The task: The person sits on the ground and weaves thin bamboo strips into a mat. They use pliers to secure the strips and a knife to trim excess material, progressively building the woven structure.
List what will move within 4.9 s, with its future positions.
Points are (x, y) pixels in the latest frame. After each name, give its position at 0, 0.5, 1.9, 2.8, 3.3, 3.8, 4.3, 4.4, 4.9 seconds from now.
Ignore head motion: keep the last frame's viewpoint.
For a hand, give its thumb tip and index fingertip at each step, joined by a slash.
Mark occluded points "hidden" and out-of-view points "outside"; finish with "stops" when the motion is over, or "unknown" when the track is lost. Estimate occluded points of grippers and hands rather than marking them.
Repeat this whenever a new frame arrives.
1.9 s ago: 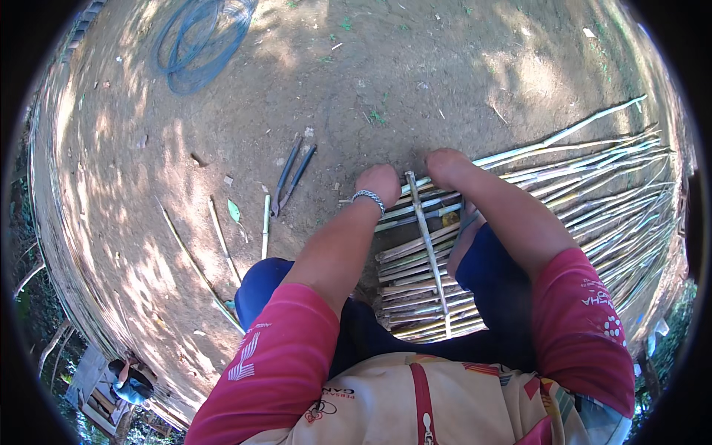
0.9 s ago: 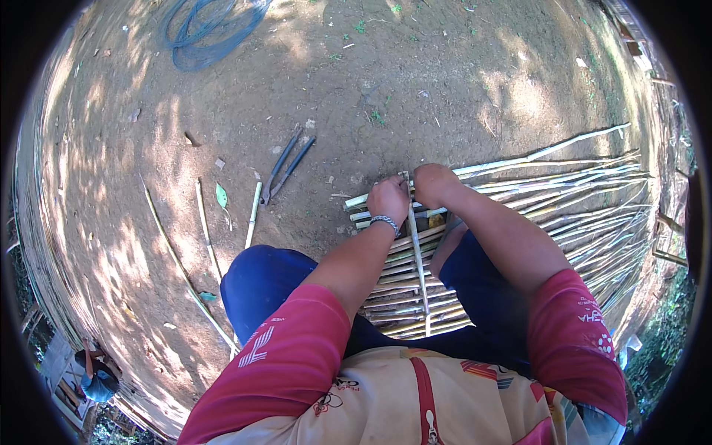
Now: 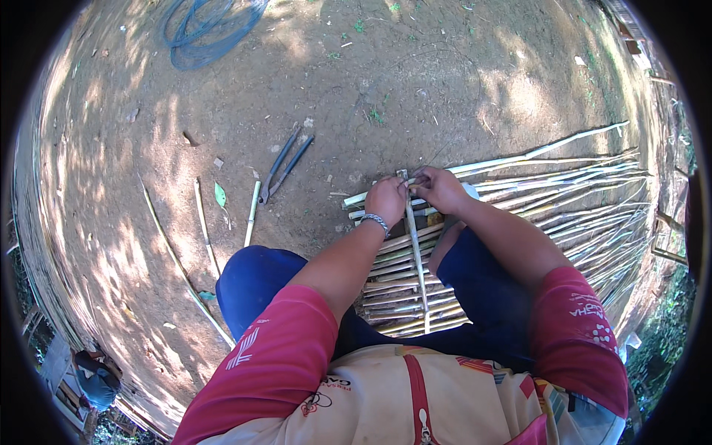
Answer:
short piece of thin tie wire: (407, 182) (402, 180) (402, 175) (406, 159) hidden hidden hidden hidden hidden
left hand: (404, 183)/(402, 186) (399, 182)/(397, 187) (394, 173)/(389, 177) (399, 167)/(394, 165) (401, 198)/(401, 170) stops
right hand: (416, 191)/(417, 180) (406, 184)/(406, 182) (407, 182)/(408, 181) (409, 182)/(409, 183) (406, 179)/(409, 181) (416, 181)/(408, 173) stops

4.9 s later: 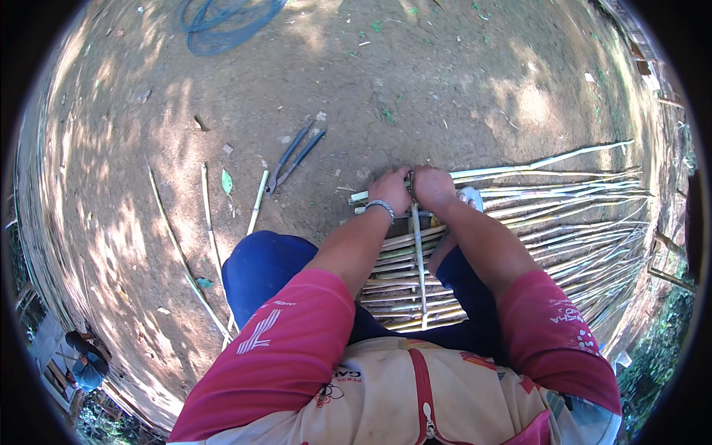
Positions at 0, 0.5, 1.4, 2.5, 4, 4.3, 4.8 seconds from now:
long metal pincers with dark handles: (290, 160) (290, 162) (416, 168) (440, 178) (435, 196) (434, 203) (440, 198)
left hand: (412, 196)/(405, 172) (321, 148)/(305, 135) (407, 171)/(416, 145) (413, 196)/(408, 165) (414, 196)/(405, 169) (412, 197)/(402, 170) (425, 214)/(408, 205)
right hand: (419, 184)/(420, 178) (414, 175)/(415, 171) (432, 187)/(429, 160) (468, 200)/(465, 188) (452, 219)/(458, 223) (441, 220)/(442, 222) (449, 220)/(451, 217)

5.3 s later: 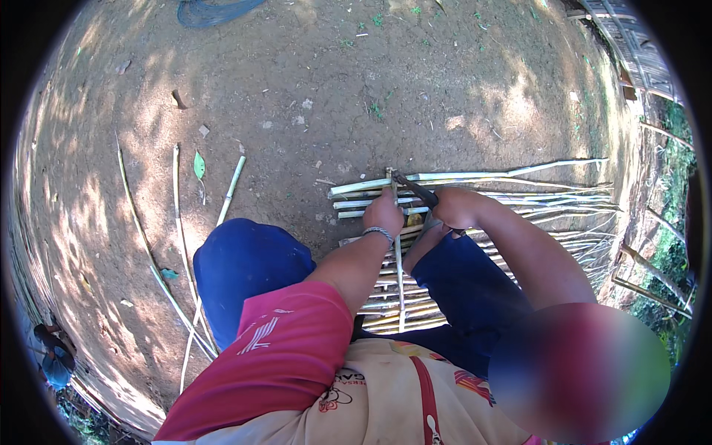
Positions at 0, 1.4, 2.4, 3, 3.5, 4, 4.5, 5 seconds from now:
long metal pincers with dark handles: (423, 196) (413, 206) (418, 206) (424, 189) (423, 188) (417, 203) (411, 211) (415, 205)
left hand: (400, 209)/(388, 199) (399, 208)/(376, 175) unknown
right hand: (439, 216)/(446, 225) (419, 233)/(420, 230) (420, 239)/(426, 213) (443, 212)/(439, 180) (445, 213)/(447, 200) (424, 222)/(419, 223) (411, 233)/(409, 229) (421, 247)/(428, 204)

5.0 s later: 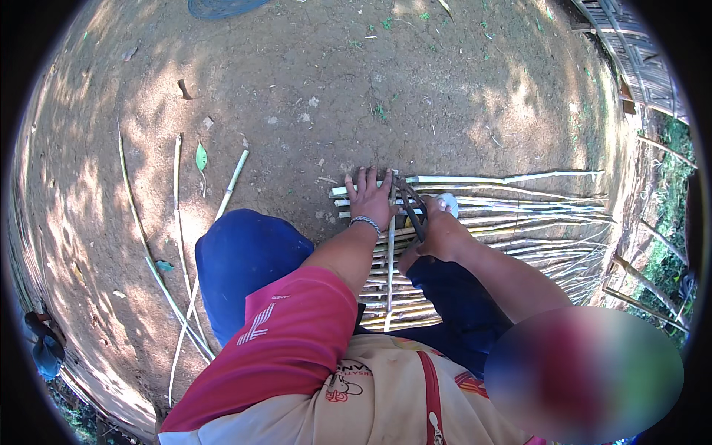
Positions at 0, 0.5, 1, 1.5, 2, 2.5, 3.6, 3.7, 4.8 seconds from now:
long metal pincers with dark handles: (415, 207) (423, 189) (421, 194) (426, 198) (422, 202) (424, 204) (437, 203) (436, 202) (424, 191)
right hand: (419, 248)/(428, 207) (439, 209)/(437, 181) (439, 219)/(445, 220) (439, 221)/(441, 228) (426, 232)/(440, 234) (431, 227)/(442, 229) (447, 230)/(452, 233) (445, 229)/(449, 232) (433, 216)/(433, 208)

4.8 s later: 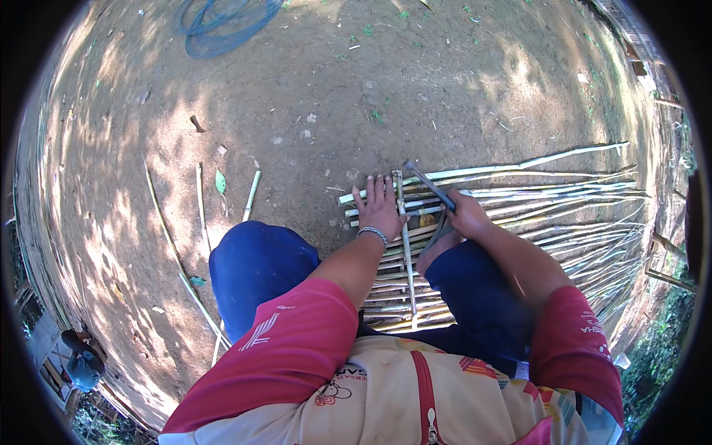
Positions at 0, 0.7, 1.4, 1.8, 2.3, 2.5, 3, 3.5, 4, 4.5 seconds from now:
long metal pincers with dark handles: (435, 189) (434, 190) (440, 199) (435, 201) (424, 203) (410, 215) (415, 213) (422, 207) (423, 207) (434, 185)
right hand: (446, 213)/(447, 205) (446, 214)/(446, 202) (451, 211)/(453, 204) (453, 217)/(453, 207) (422, 233)/(423, 228) (402, 238)/(404, 236) (409, 237)/(414, 230) (412, 230)/(416, 228) (417, 234)/(420, 231) (430, 211)/(443, 196)

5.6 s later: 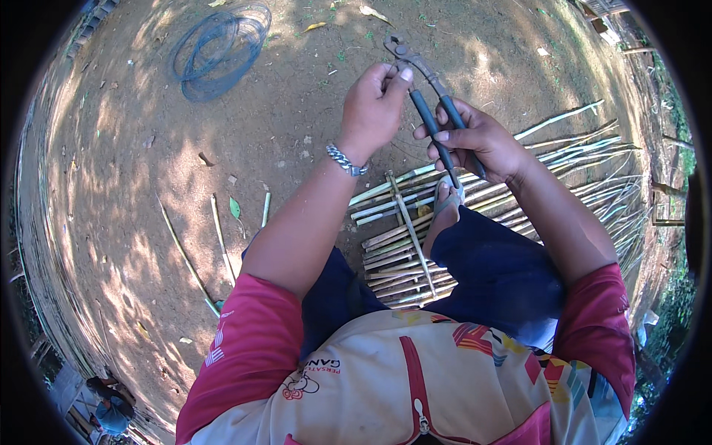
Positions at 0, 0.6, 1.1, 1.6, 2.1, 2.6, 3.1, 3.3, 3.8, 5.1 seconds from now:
long metal pincers with dark handles: (434, 102) (429, 143) (423, 102) (402, 111) stops
short piece of thin tie wire: (394, 67) (302, 90) (340, 122) (374, 107) (412, 124) outside outside outside outside (594, 344)
left hand: (404, 75)/(402, 86) (293, 94)/(307, 99) (328, 121)/(341, 130) (344, 113)/(358, 120) (344, 132)/(343, 137) outside outside outside outside (567, 404)/(565, 388)
right hand: (441, 137)/(439, 121) (442, 163)/(447, 158) (422, 119)/(425, 102) (394, 112)/(398, 104) (473, 120)/(471, 114) outside outside outside outside (613, 274)/(608, 274)

